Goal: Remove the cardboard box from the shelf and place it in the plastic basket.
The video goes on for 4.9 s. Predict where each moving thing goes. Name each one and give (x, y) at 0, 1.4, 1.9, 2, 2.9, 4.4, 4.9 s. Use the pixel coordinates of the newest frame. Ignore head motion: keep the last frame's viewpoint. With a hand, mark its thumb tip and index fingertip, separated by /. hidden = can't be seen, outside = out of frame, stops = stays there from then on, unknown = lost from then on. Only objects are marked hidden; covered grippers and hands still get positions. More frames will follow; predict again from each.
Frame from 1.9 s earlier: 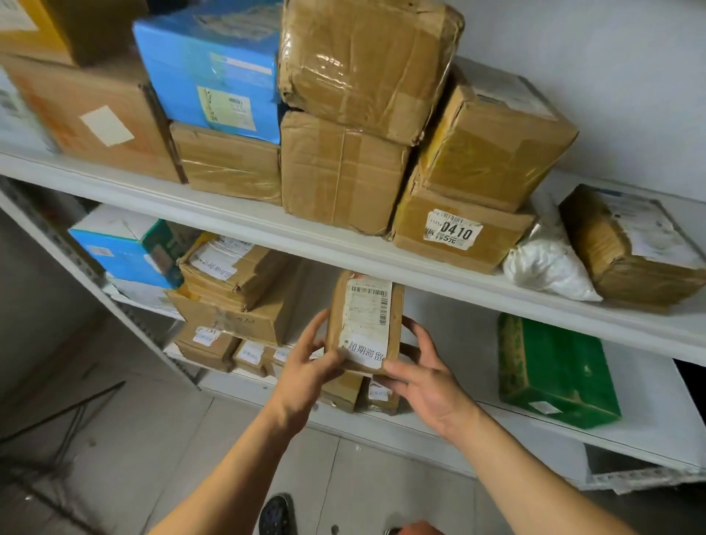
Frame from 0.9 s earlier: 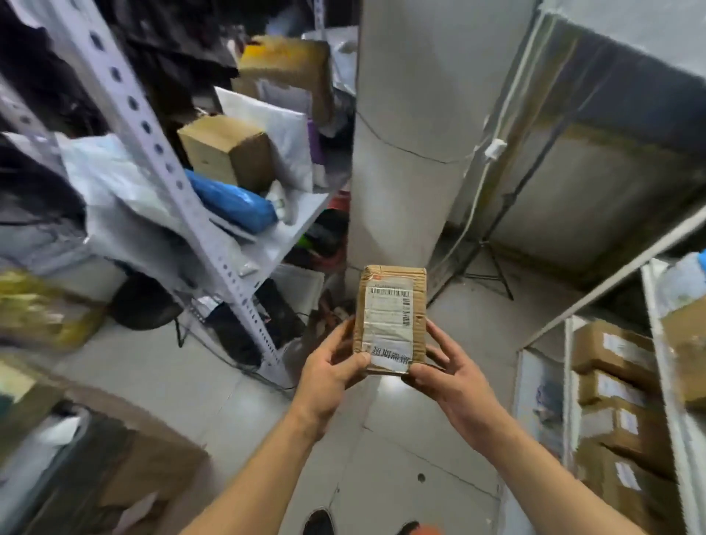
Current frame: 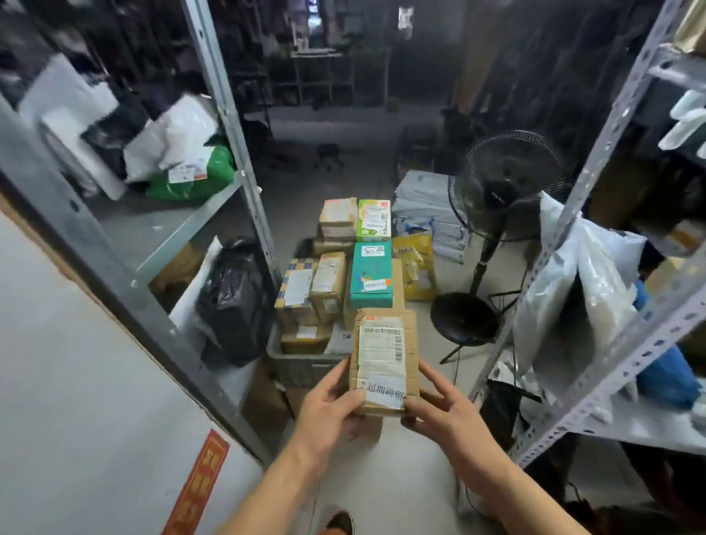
small brown cardboard box with white label: (384, 361) (296, 177) (300, 181) (300, 187) (304, 224) (304, 206) (300, 208)
left hand: (364, 395)/(362, 361) (289, 202)/(286, 193) (291, 201)/(288, 189) (290, 202)/(287, 192) (291, 240)/(288, 234) (298, 217)/(292, 214) (340, 217)/(338, 210)
right hand: (407, 400)/(413, 358) (314, 200)/(313, 187) (316, 186)/(309, 171) (316, 187)/(308, 176) (316, 216)/(309, 214) (317, 197)/(309, 198) (366, 219)/(360, 207)

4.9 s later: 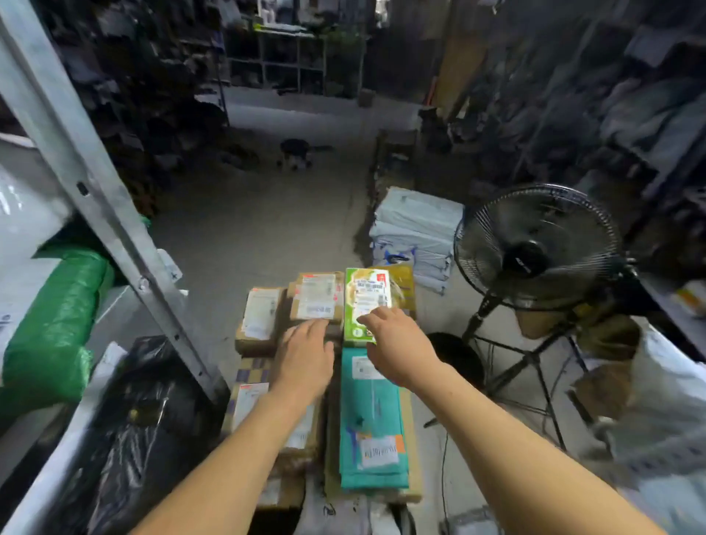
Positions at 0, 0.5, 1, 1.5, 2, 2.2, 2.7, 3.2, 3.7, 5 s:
left hand: (328, 336)/(323, 316) outside unknown
right hand: (371, 344)/(360, 315) outside unknown

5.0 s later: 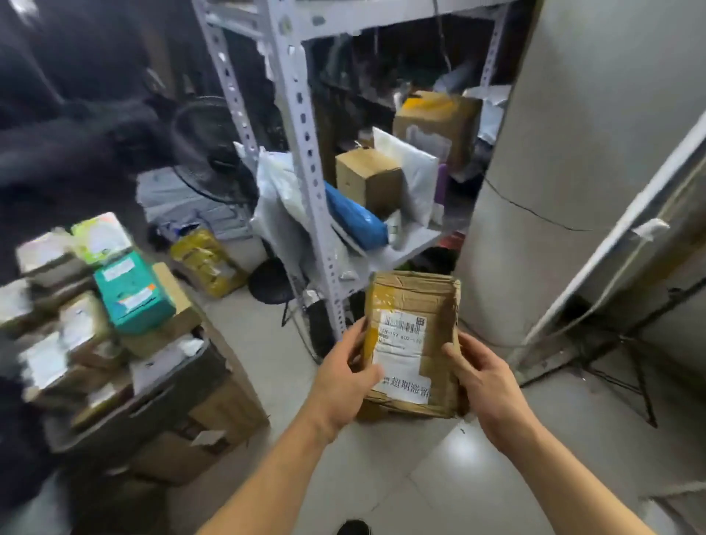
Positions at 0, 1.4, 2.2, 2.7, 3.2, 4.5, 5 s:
brown cardboard box with yellow tape: (411, 345) (96, 224) (99, 232) stops
left hand: (380, 370)/(374, 318) (51, 228)/(25, 204) (55, 227)/(35, 215) (91, 218)/(100, 219) (232, 299)/(240, 293) outside outside
right hand: (444, 345)/(439, 326) (98, 199)/(87, 198) (90, 199)/(91, 198) (141, 225)/(136, 214) (273, 307)/(280, 301) outside outside

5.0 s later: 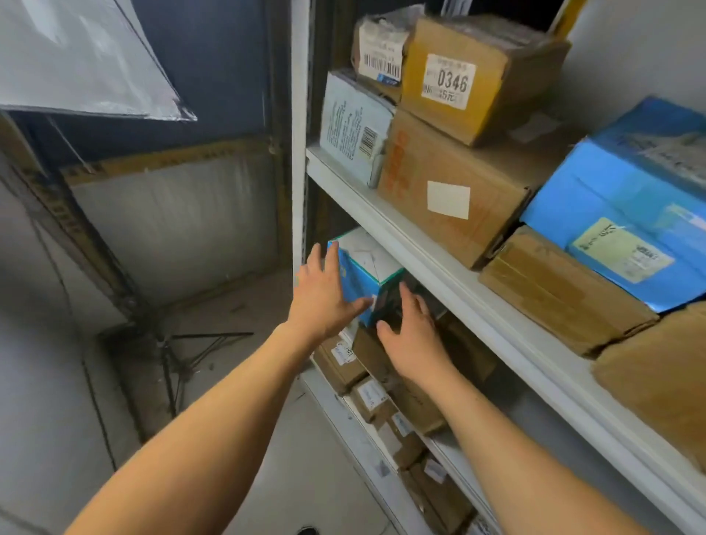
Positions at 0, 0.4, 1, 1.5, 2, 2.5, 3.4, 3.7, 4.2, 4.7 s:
teal and blue box: (367, 274) (367, 274) (385, 301) (375, 316) outside hidden hidden hidden hidden hidden
left hand: (372, 296)/(332, 239) (386, 288)/(350, 243) (357, 275)/(362, 288) (337, 335)/(352, 324) outside unknown
right hand: (380, 320)/(403, 275) (389, 295)/(409, 275) (415, 301)/(412, 303) (413, 336)/(399, 323) outside/(306, 525) unknown

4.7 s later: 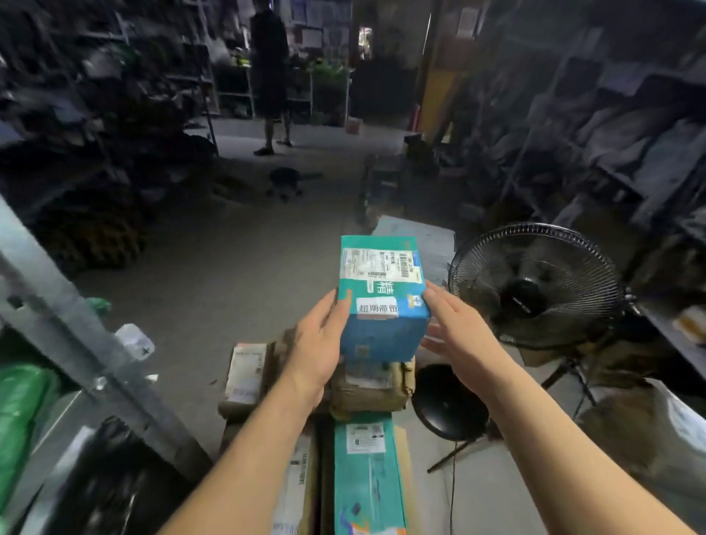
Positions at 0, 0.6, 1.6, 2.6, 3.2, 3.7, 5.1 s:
teal and blue box: (382, 296) (378, 305) (378, 320) stops
left hand: (346, 296)/(356, 288) (348, 304)/(355, 297) (342, 371)/(336, 342) outside unknown
right hand: (426, 289)/(409, 278) (416, 307)/(404, 293) (410, 394)/(419, 335) unknown

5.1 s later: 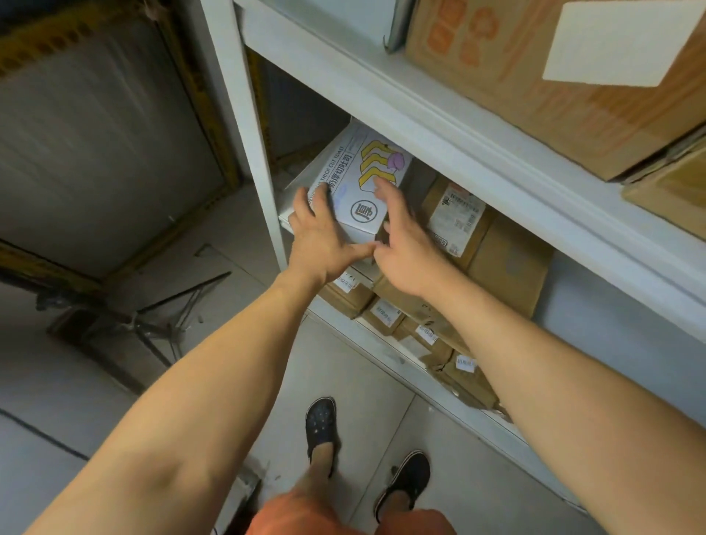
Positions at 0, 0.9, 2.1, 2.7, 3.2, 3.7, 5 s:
white carton with cartoon print: (362, 180) (334, 187) outside outside hidden hidden hidden
left hand: (383, 243)/(323, 186) (309, 230)/(318, 228) outside outside unknown
right hand: (383, 255)/(376, 182) (353, 237)/(369, 209) outside/(386, 522) outside unknown

